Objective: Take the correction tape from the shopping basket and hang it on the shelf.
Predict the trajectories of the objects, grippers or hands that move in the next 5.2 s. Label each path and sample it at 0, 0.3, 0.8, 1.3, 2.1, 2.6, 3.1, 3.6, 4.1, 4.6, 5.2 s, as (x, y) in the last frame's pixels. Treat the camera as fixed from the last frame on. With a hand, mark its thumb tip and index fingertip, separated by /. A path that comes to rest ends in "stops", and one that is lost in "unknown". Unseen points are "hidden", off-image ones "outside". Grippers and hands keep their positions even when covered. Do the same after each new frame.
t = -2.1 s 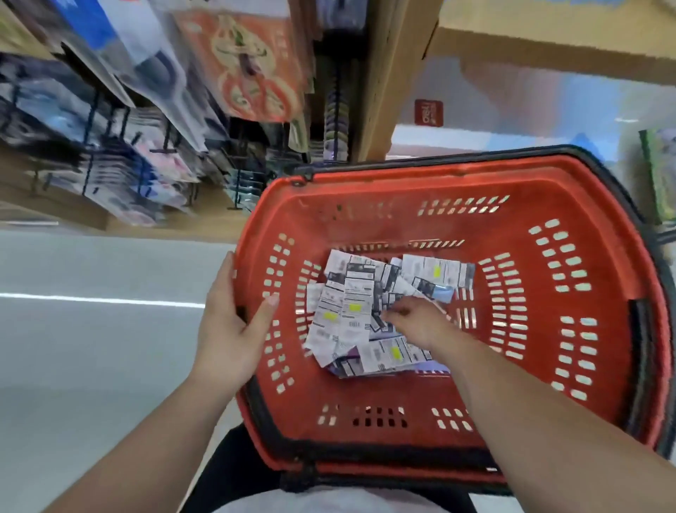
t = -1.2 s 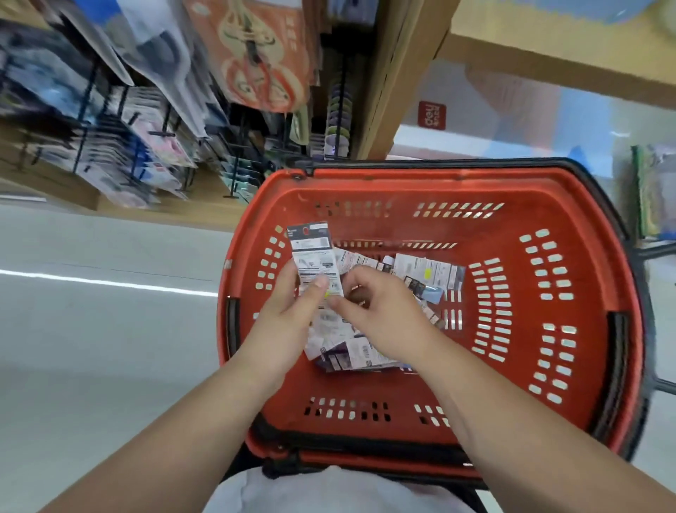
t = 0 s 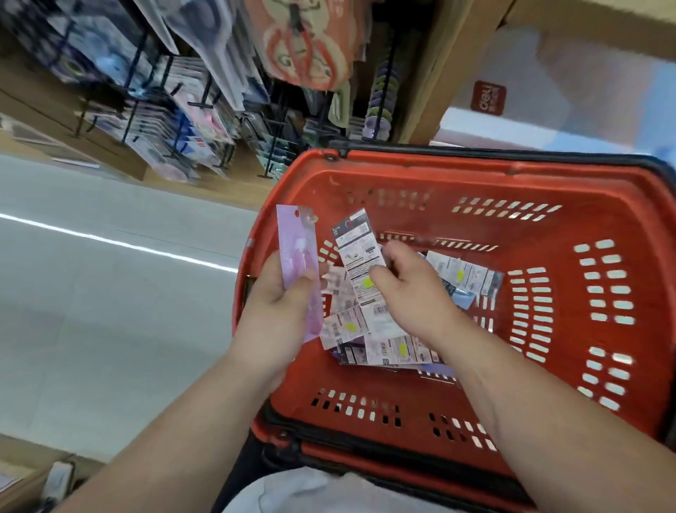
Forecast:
pink correction tape pack: (299, 270) (344, 289) hidden hidden hidden hidden hidden hidden hidden hidden hidden
purple correction tape pack: (365, 270) (374, 300) (328, 305) (317, 312) (393, 320) (349, 297) (302, 282) (325, 287) hidden hidden hidden
pink correction tape pack: hidden hidden (405, 351) (393, 338) (418, 345) (381, 314) (334, 304) (370, 312) (369, 320) (311, 304) (347, 301)
purple correction tape pack: hidden hidden hidden hidden hidden hidden (431, 309) (436, 260) (412, 309) (373, 278) (402, 306)
left hand: (312, 260)/(323, 245) (359, 282)/(368, 268) (344, 305)/(336, 282) (331, 311)/(323, 285) (430, 343)/(428, 302) (396, 313)/(391, 284) (351, 300)/(340, 271) (382, 299)/(365, 268) (406, 296)/(386, 255) (343, 282)/(326, 252) (374, 274)/(366, 258)
right hand: (372, 269)/(385, 277) (387, 289)/(381, 293) (408, 334)/(402, 310) (409, 329)/(410, 332) (401, 297)/(422, 276) (401, 281)/(404, 296) (432, 305)/(441, 305) (440, 284)/(462, 284) (408, 302)/(405, 263) (399, 316)/(401, 286) (396, 240)/(379, 241)

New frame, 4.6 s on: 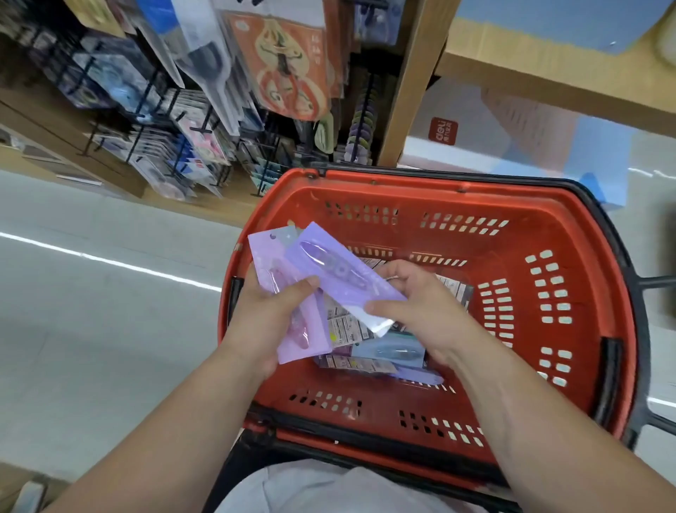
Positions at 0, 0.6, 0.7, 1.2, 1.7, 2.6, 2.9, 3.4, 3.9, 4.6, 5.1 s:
pink correction tape pack: (287, 296) (316, 291) (319, 296) (298, 295) (233, 286) (294, 296) (287, 333) outside outside hidden hidden
purple correction tape pack: (343, 277) (366, 300) (358, 305) (341, 298) (279, 284) (344, 299) (360, 328) (75, 265) outside outside hidden
purple correction tape pack: hidden hidden hidden hidden (383, 286) (400, 280) (403, 276) (126, 226) outside outside outside
left hand: (317, 280)/(303, 254) (342, 271)/(336, 259) (352, 274)/(341, 256) (339, 293)/(326, 268) (280, 285)/(259, 258) (348, 292)/(320, 257) (361, 318)/(332, 264) (88, 263)/(98, 197) outside outside unknown
right hand: (366, 311)/(367, 284) (361, 243)/(347, 244) (350, 244)/(336, 251) (337, 268)/(341, 251) (372, 299)/(386, 284) (416, 226)/(383, 269) (401, 306)/(383, 265) (118, 228)/(179, 211) outside outside outside

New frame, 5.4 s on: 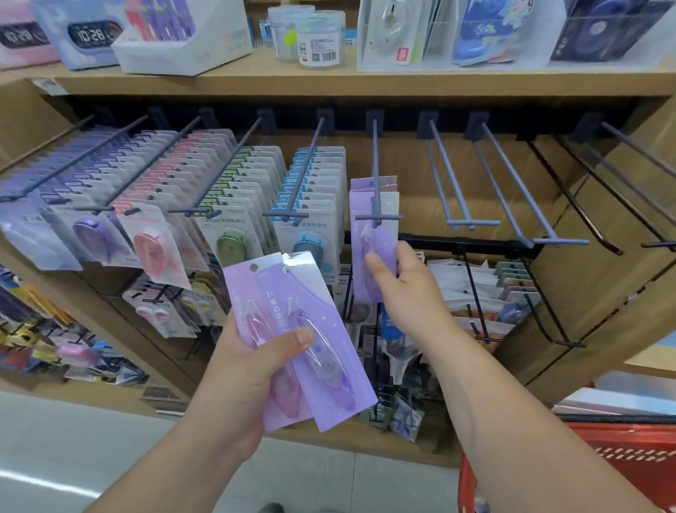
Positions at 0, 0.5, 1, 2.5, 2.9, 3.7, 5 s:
pink correction tape pack: hidden hidden hidden (313, 345) (329, 308) (319, 308) (429, 347)
purple correction tape pack: hidden hidden hidden (334, 319) (380, 297) (375, 267) (375, 245)
pink correction tape pack: (264, 341) (282, 332) (296, 336) (284, 326) (295, 325) (285, 328) (383, 332)
purple correction tape pack: (316, 342) (330, 332) (351, 329) (369, 246) (369, 246) hidden hidden
purple correction tape pack: (375, 246) (371, 231) (371, 231) hidden hidden hidden hidden
left hand: (331, 353)/(307, 300) (338, 335)/(326, 300) (345, 337)/(317, 287) (324, 334)/(309, 285) (330, 323)/(313, 288) (326, 329)/(301, 288) (415, 317)/(397, 300)
right hand: (370, 254)/(380, 271) (327, 357)/(336, 319) (357, 339)/(354, 319) (361, 309)/(372, 291) (379, 329)/(379, 307) (367, 287)/(375, 282) (404, 398)/(436, 330)

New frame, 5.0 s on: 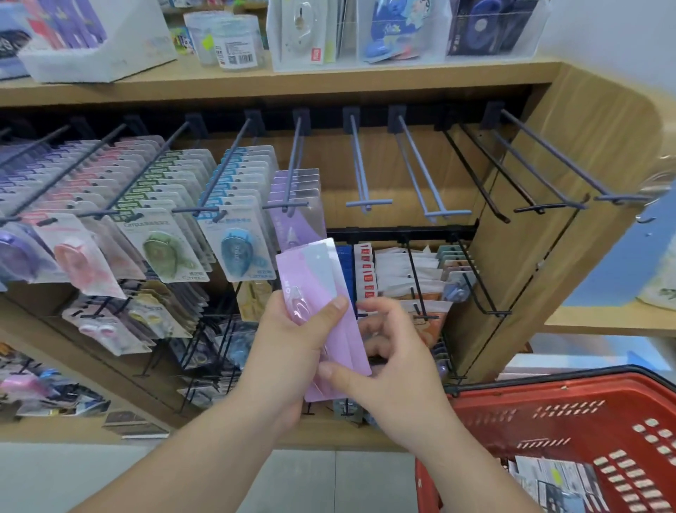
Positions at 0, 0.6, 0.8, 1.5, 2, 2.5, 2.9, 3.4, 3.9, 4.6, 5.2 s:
pink correction tape pack: (346, 323) (365, 288) (369, 273) (372, 215) (371, 215) (372, 217) (376, 221) (357, 205) hidden hidden hidden
pink correction tape pack: (315, 317) (315, 308) (303, 308) (347, 284) (359, 267) (360, 279) (357, 261) (361, 233) (356, 225) hidden hidden
left hand: (338, 298)/(323, 285) (332, 310)/(325, 291) (306, 310)/(309, 291) (341, 282)/(350, 282) (354, 274)/(361, 278) (357, 288)/(367, 291) (352, 262)/(361, 275) (354, 249)/(363, 269) (399, 391)/(395, 400) outside/(407, 470) outside/(411, 474)
right hand: (322, 372)/(353, 307) (370, 326)/(371, 304) (378, 307)/(377, 287) (381, 249)/(379, 258) (385, 253)/(378, 251) (386, 253)/(380, 252) (383, 255)/(375, 255) (404, 274)/(390, 275) (535, 482)/(542, 488) outside outside

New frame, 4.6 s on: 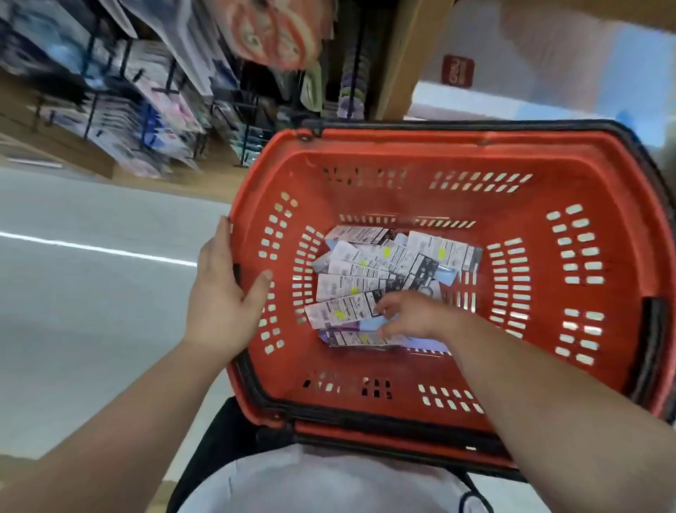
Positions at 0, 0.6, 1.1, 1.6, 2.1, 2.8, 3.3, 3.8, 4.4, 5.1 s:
blue correction tape pack: (346, 310) (360, 301) (328, 290) (267, 315) (347, 307) (379, 256) (363, 286) (362, 308) hidden hidden
purple correction tape pack: hidden (347, 315) (347, 315) (345, 309) (444, 317) (476, 322) (455, 307) (407, 320) (315, 299) (297, 303)
purple correction tape pack: hidden hidden hidden hidden hidden hidden hidden hidden (359, 285) (343, 288)
left hand: (266, 268)/(220, 216) (277, 270)/(223, 221) (324, 306)/(308, 302) (270, 310)/(268, 297) (361, 295)/(358, 291) (381, 275)/(368, 239) (372, 264)/(379, 243) (388, 293)/(382, 253) (339, 277)/(318, 261) (322, 291)/(297, 269)
right hand: (374, 332)/(377, 311) (388, 296)/(390, 301) (371, 257)/(368, 259) (360, 294)/(364, 295) (417, 258)/(430, 262) (424, 229)/(426, 245) (443, 216)/(417, 209) (422, 239)/(391, 234) (373, 280)/(370, 275) (369, 302)/(378, 276)

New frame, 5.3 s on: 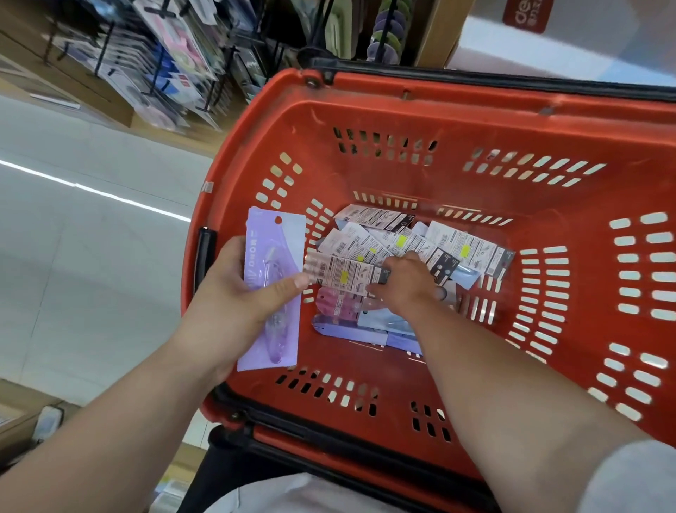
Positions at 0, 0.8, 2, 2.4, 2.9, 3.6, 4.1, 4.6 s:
blue correction tape pack: hidden hidden (300, 357) (286, 364) (287, 372) (342, 354) (340, 346) (318, 333)
purple correction tape pack: (271, 289) (349, 295) (274, 269) (259, 266) (248, 276) hidden hidden hidden
purple correction tape pack: (343, 274) (394, 284) (310, 278) (299, 284) (292, 290) (309, 267) (307, 265) (284, 261)
blue correction tape pack: (387, 320) (387, 320) (387, 320) (383, 313) (393, 279) (366, 271) (348, 263) (317, 260)
left hand: (307, 277)/(283, 249) (387, 306)/(372, 255) (330, 270)/(315, 239) (318, 277)/(306, 237) (311, 279)/(294, 246) (354, 260)/(351, 230) (353, 250)/(347, 235) (335, 261)/(324, 236)
right hand: (367, 283)/(381, 265) (450, 231)/(418, 264) (423, 316)/(433, 294) (398, 330)/(404, 283) (399, 296)/(409, 277) (372, 267)/(355, 239) (360, 259)/(342, 239) (401, 239)/(409, 220)

